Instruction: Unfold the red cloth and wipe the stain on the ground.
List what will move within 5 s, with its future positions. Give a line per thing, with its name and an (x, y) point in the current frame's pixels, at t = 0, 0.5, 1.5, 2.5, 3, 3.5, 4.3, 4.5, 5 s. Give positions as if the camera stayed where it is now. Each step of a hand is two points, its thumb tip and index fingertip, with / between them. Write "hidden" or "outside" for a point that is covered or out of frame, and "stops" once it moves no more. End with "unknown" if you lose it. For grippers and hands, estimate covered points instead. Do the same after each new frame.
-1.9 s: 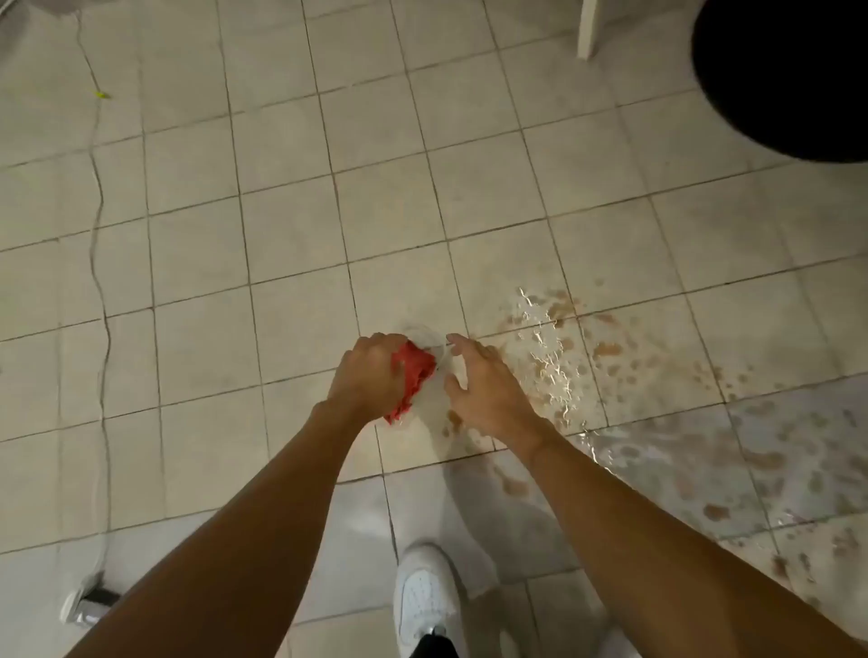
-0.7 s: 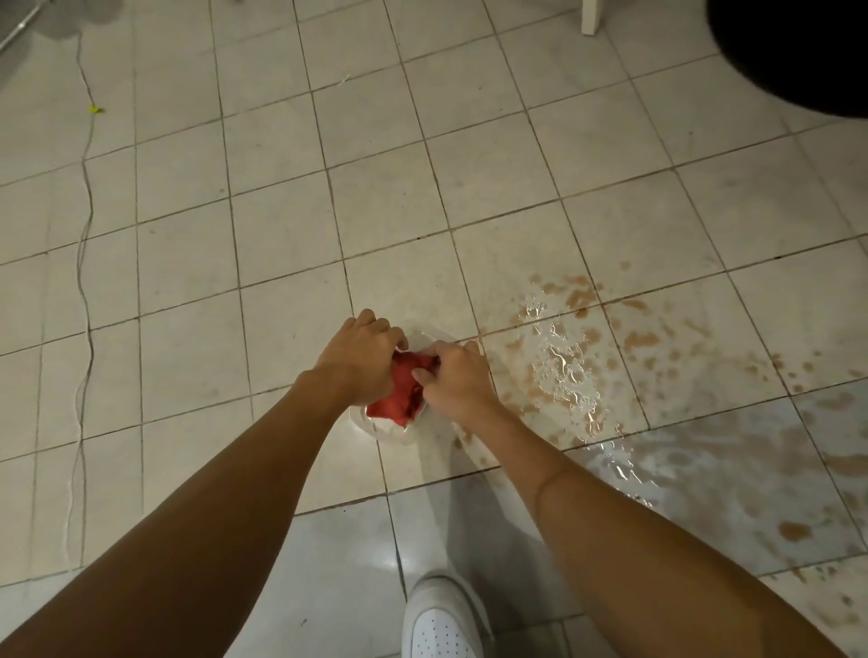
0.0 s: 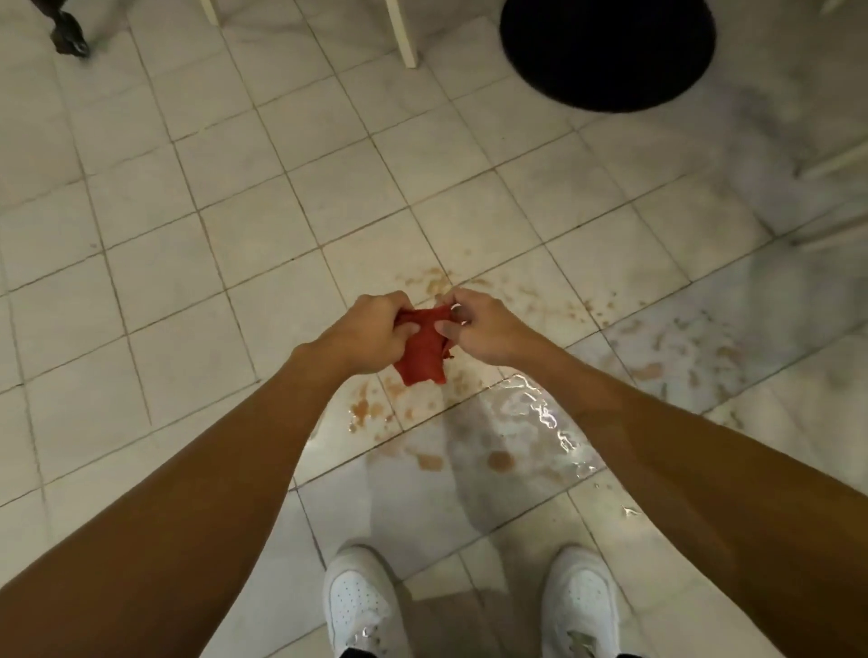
red cloth: (425, 345) (593, 417) (676, 480) (679, 587) (681, 581) (709, 572) (705, 551) (683, 548) (681, 546)
left hand: (412, 324)/(411, 321) (593, 387)/(587, 380) (699, 442)/(682, 447) (651, 514)/(649, 522) (625, 485)/(633, 468) (622, 479)/(630, 443) (604, 461)/(612, 426) (603, 460)/(611, 425) (598, 455)/(602, 420)
right hand: (439, 325)/(434, 318) (615, 403)/(616, 387) (717, 470)/(709, 449) (750, 587)/(742, 577) (657, 579)/(659, 547) (665, 540)/(711, 514) (662, 518)/(704, 492) (635, 540)/(659, 498) (633, 542)/(657, 495)

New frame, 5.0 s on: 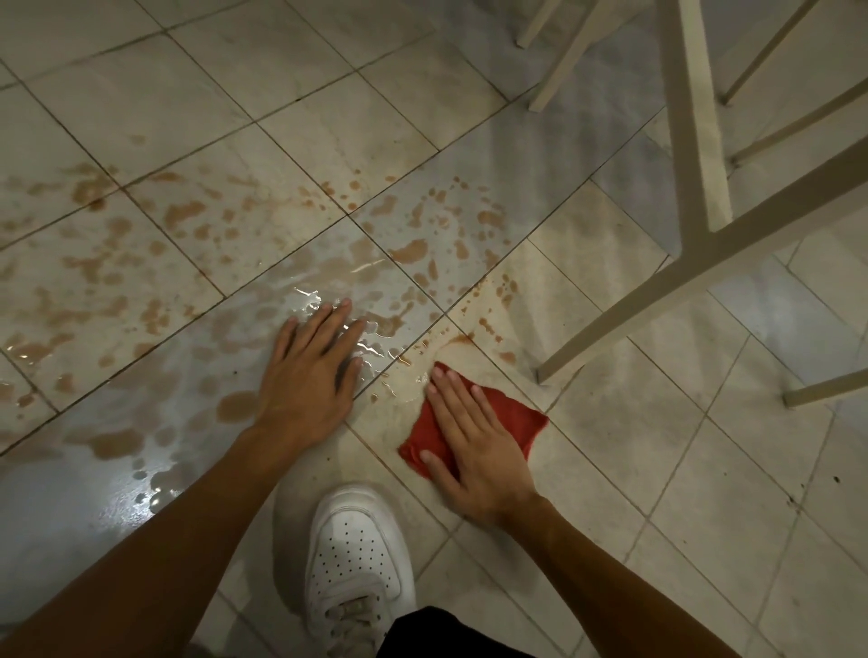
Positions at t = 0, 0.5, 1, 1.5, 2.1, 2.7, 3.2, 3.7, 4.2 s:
red cloth: (471, 429) (473, 412) (464, 395) (449, 384) (429, 385) (442, 392) (444, 388) (443, 378) (439, 368)
left hand: (358, 355)/(359, 314) (352, 355)/(355, 316) (350, 355)/(353, 317) (336, 349)/(340, 311) (335, 350)/(339, 312) (334, 348)/(338, 313) (326, 346)/(331, 310) stops
right hand: (421, 446)/(437, 381) (423, 425)/(441, 363) (415, 398)/(439, 342) (397, 382)/(422, 328) (379, 394)/(392, 336) (393, 417)/(394, 352) (396, 408)/(397, 343) (394, 387)/(404, 327) (390, 370)/(405, 312)

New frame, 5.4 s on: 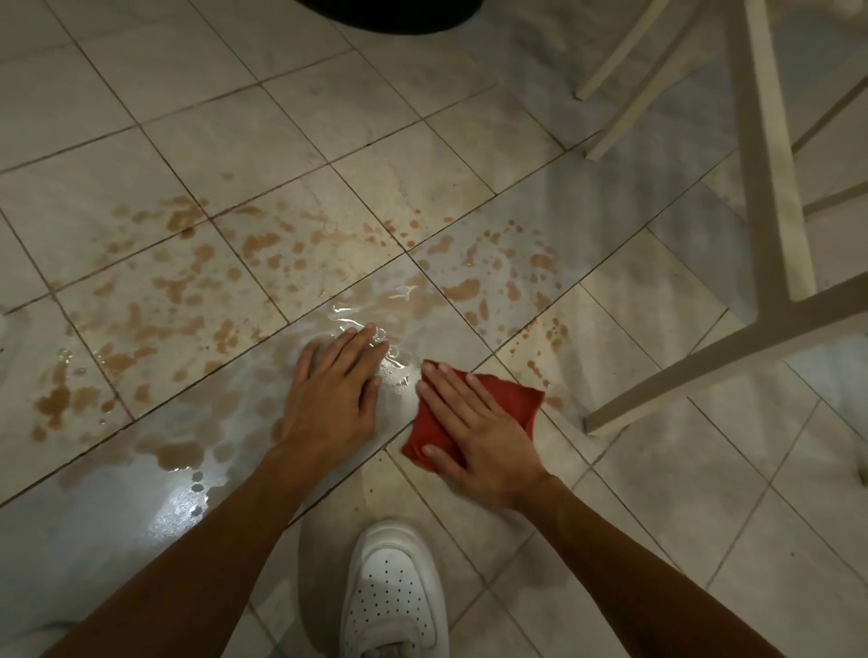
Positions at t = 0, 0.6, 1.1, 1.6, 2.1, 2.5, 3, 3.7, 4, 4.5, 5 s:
red cloth: (473, 423) (485, 396) (495, 405) (483, 391) (484, 398) (519, 424) (539, 431) (548, 427) (523, 427) (529, 420) (530, 401)
left hand: (373, 374)/(380, 338) (369, 366)/(373, 329) (371, 369)/(374, 331) (378, 363)/(380, 323) (377, 363)/(380, 326) (405, 358)/(403, 320) (404, 358)/(404, 319) (397, 358)/(401, 321) (397, 359)/(402, 322) (395, 360)/(399, 323) (391, 359)/(391, 321)
right hand: (425, 442)/(428, 376) (436, 394)/(454, 339) (446, 395)/(471, 344) (436, 369)/(470, 327) (435, 382)/(469, 339) (473, 400)/(515, 361) (493, 404)/(537, 368) (504, 408)/(545, 366) (473, 429)/(503, 374) (482, 422)/(509, 366) (486, 395)/(516, 345)

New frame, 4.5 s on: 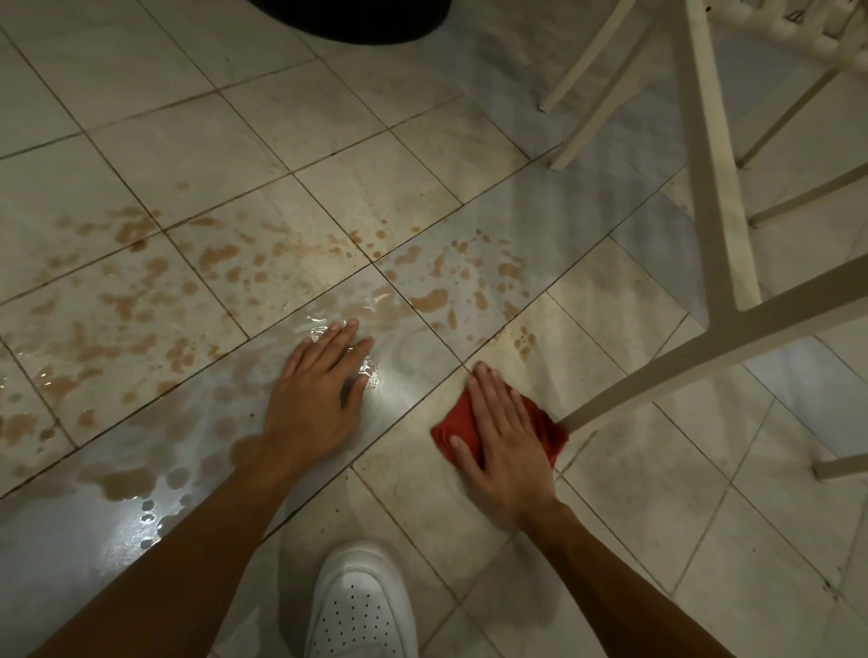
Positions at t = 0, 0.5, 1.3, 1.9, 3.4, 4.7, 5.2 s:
red cloth: (498, 430) (499, 411) (481, 420) (468, 391) (438, 401) (453, 401) (505, 394)
left hand: (361, 373)/(365, 335) (357, 373)/(357, 333) (354, 375)/(356, 335) (354, 373)/(355, 331) (338, 360)/(340, 322) (343, 362)/(346, 323) (381, 348)/(377, 308)
right hand: (451, 434)/(477, 376) (454, 406)/(484, 354) (433, 435)/(448, 373) (417, 384)/(446, 332) (390, 427)/(391, 359) (402, 421)/(413, 356) (460, 382)/(499, 337)

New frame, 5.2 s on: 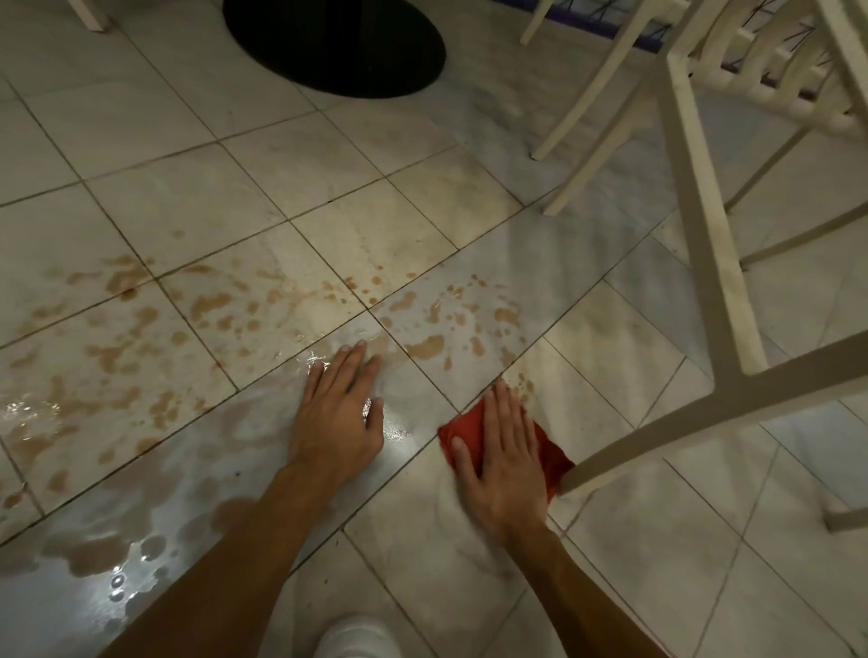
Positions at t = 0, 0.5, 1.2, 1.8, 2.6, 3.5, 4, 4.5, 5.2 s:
red cloth: (505, 448) (512, 435) (509, 440) (516, 410) (508, 414) (492, 409) (476, 397) (461, 393) (466, 407)
left hand: (376, 399)/(372, 357) (378, 399)/(373, 356) (377, 398)/(371, 358) (377, 399)/(372, 358) (352, 395)/(353, 356) (352, 397)/(352, 358) (352, 399)/(352, 358) (352, 399)/(351, 359) (338, 397)/(341, 360)
right hand: (458, 435)/(498, 387) (473, 404)/(519, 374) (461, 433)/(496, 383) (471, 381)/(516, 349) (459, 391)/(498, 352) (443, 389)/(480, 348) (424, 380)/(461, 338) (410, 380)/(441, 333) (416, 413)/(436, 353)

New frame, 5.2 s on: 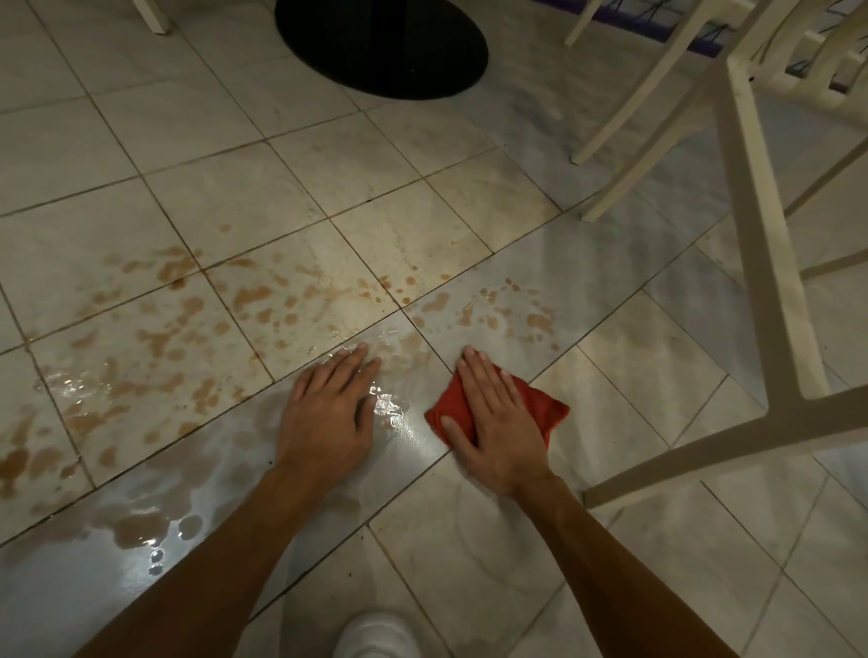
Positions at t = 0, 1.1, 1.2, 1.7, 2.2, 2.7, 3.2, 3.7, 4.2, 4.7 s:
red cloth: (495, 412) (460, 388) (448, 418) (448, 425) (448, 425) (476, 420) (521, 405) (543, 404) (543, 398) (535, 381)
left hand: (369, 394)/(373, 357) (361, 395)/(365, 358) (361, 395)/(365, 358) (360, 394)/(365, 357) (359, 395)/(365, 358) (376, 386)/(380, 347) (396, 366)/(398, 328) stops
right hand: (444, 415)/(467, 356) (409, 387)/(430, 335) (400, 432)/(407, 367) (397, 442)/(406, 376) (397, 444)/(406, 378) (425, 428)/(444, 366) (474, 393)/(508, 347) (498, 382)/(537, 345) (499, 376)/(536, 339) (491, 355)/(527, 321)

